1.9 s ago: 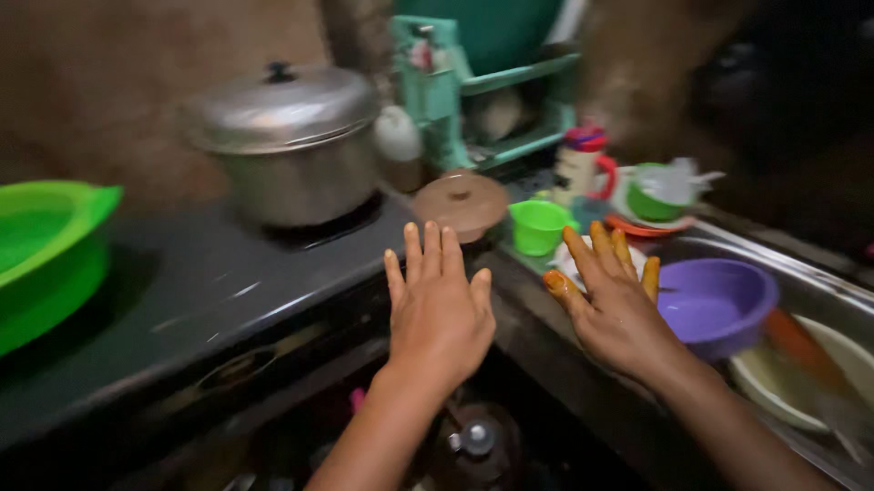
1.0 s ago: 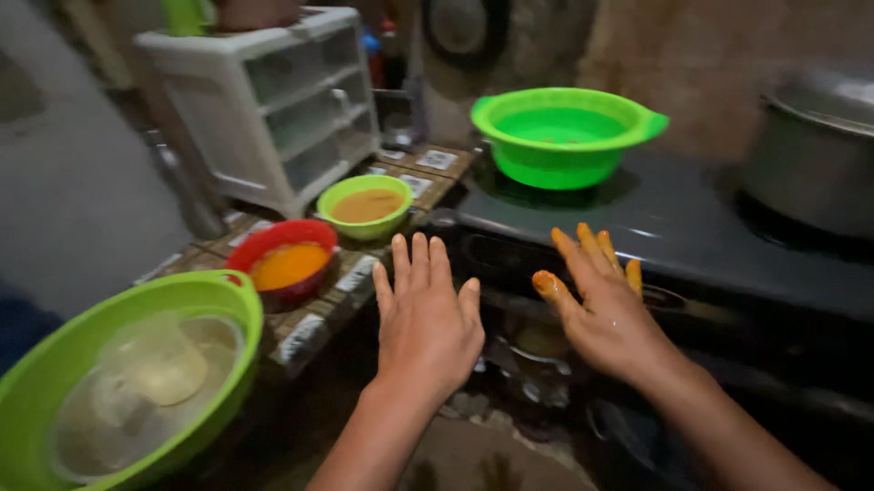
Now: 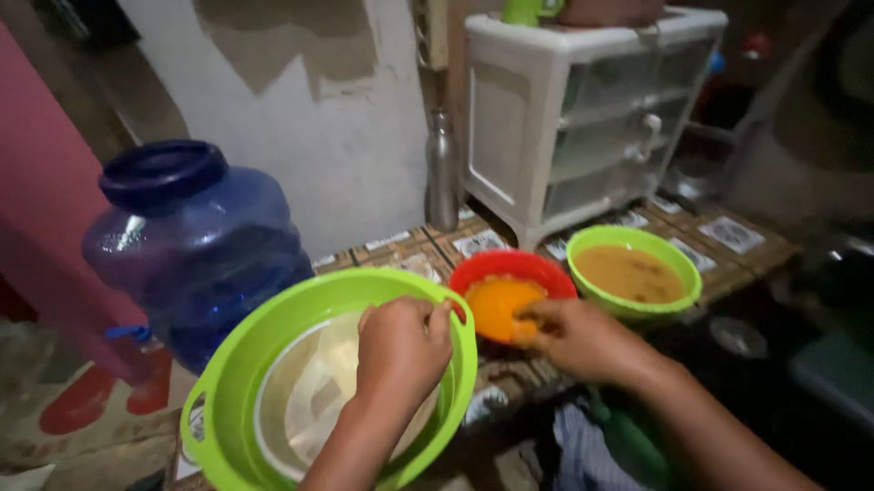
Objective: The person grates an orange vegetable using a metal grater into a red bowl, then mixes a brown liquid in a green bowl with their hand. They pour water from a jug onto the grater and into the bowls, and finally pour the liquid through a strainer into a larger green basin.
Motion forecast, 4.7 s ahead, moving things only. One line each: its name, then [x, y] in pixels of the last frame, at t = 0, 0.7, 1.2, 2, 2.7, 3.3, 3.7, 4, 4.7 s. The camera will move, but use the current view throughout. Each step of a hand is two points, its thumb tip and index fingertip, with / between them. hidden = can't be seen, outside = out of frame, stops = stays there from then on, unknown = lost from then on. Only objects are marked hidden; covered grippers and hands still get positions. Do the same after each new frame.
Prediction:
red bowl: [509, 295] [512, 287] [491, 280] [459, 252] [466, 240] stops
clear plastic measuring jug: [339, 357] [339, 357] [339, 357] [365, 347] [349, 324] [582, 197] outside outside outside
left hand: [446, 313]/[434, 331] [461, 280]/[452, 272] [459, 272]/[455, 261] [366, 287]/[348, 275] [315, 311]/[315, 299] [556, 165]/[566, 170] outside outside outside
right hand: [517, 339]/[520, 319] [552, 319]/[536, 307] [526, 314]/[517, 309] [477, 275]/[473, 271] [494, 272]/[496, 260] [700, 240]/[747, 201] outside outside outside

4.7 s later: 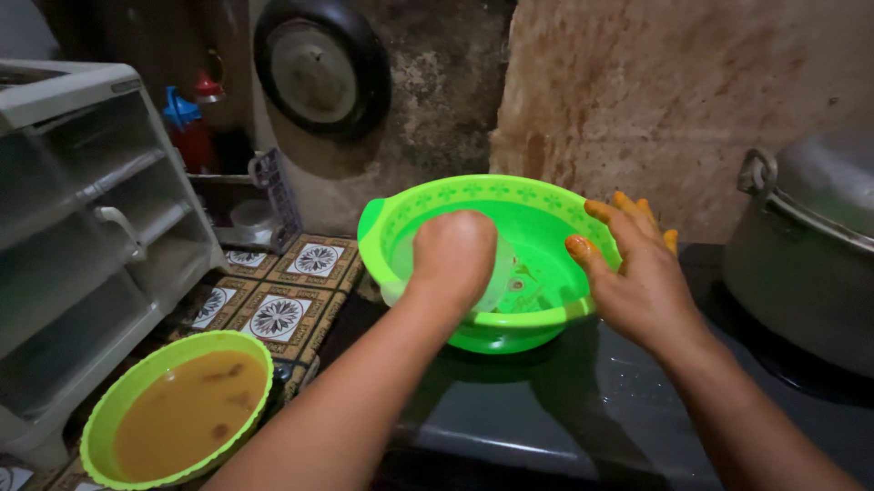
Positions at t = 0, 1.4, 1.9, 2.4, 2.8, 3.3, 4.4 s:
clear plastic measuring jug: [485, 273] [443, 271] [409, 319] hidden hidden hidden hidden
small lime green bowl: [178, 409] [178, 409] [178, 409] [178, 409] [178, 409] [178, 409] [141, 446]
left hand: [473, 239]/[472, 242] [408, 237]/[394, 211] unknown
right hand: [574, 246]/[592, 207] [535, 249]/[546, 217] [246, 346]/[238, 322] outside outside outside outside

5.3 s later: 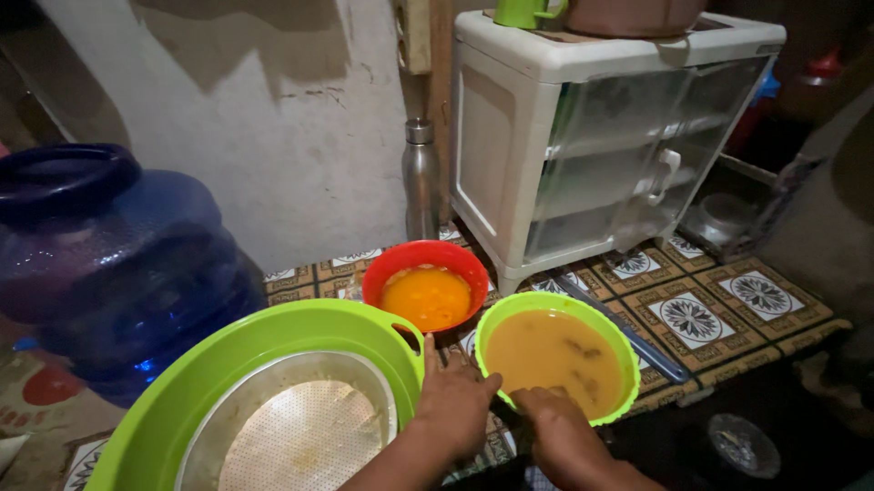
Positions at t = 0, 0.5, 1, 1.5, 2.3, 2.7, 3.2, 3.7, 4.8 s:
small lime green bowl: [556, 359] [536, 368] stops
left hand: [477, 421]/[491, 383] [468, 400]/[469, 398] [502, 440]/[465, 399] stops
right hand: [543, 431]/[508, 395] [501, 433]/[489, 419] [508, 406]/[486, 357] [517, 406]/[515, 379] [505, 395]/[493, 394] [522, 374]/[521, 369] [530, 375]/[535, 373] [535, 375]/[535, 372] [539, 374]/[533, 369]

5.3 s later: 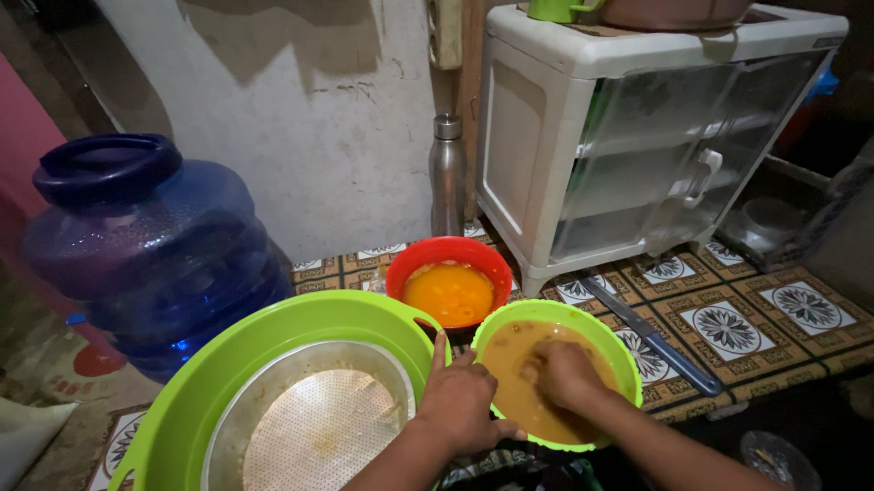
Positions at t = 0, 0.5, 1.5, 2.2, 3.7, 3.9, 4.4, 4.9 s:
right hand: [538, 369]/[532, 361] [528, 398]/[521, 364] [539, 422]/[535, 413] [542, 373]/[547, 376] [548, 376]/[549, 378] [550, 373]/[543, 362] [543, 367]/[546, 372] [515, 370]/[508, 354]

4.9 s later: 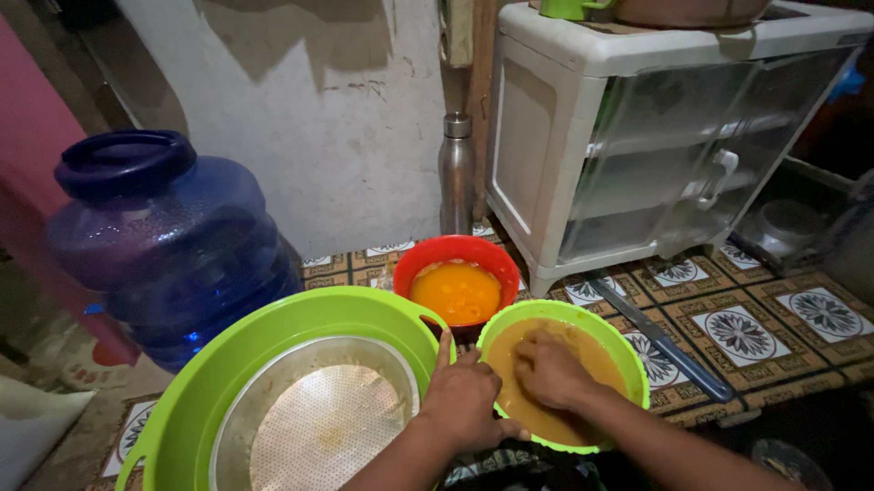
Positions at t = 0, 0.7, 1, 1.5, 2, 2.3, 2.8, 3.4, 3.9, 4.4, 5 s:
right hand: [523, 370]/[516, 353] [538, 409]/[542, 396] [536, 423]/[532, 406] [531, 404]/[521, 403] [543, 375]/[544, 377] [532, 375]/[542, 377] [561, 375]/[555, 360] [553, 380]/[549, 360] [544, 375]/[549, 372] [558, 375]/[553, 366] [555, 379]/[551, 372]

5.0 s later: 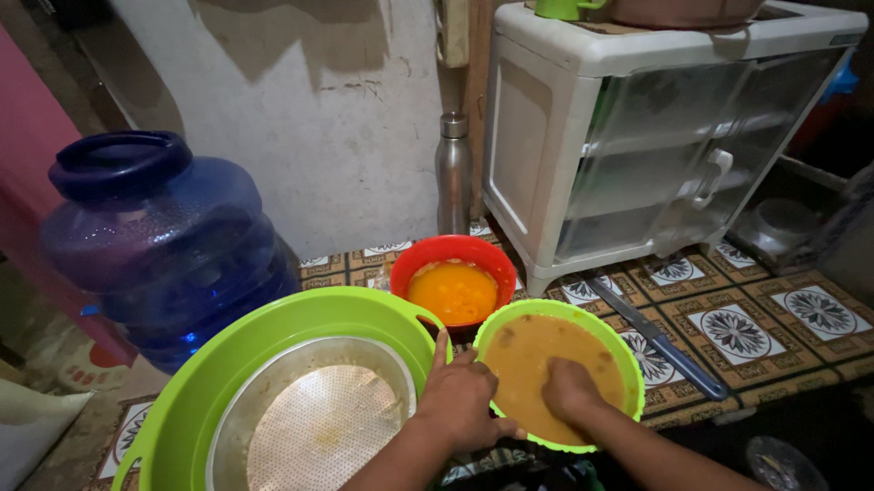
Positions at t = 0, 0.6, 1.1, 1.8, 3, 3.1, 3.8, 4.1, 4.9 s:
right hand: [552, 378]/[548, 371] [541, 366]/[536, 355] [509, 396]/[498, 358] [537, 407]/[548, 397] [546, 369]/[531, 356] [548, 375]/[536, 365] [539, 368]/[535, 378] [544, 386]/[532, 379] [543, 381]/[537, 372]

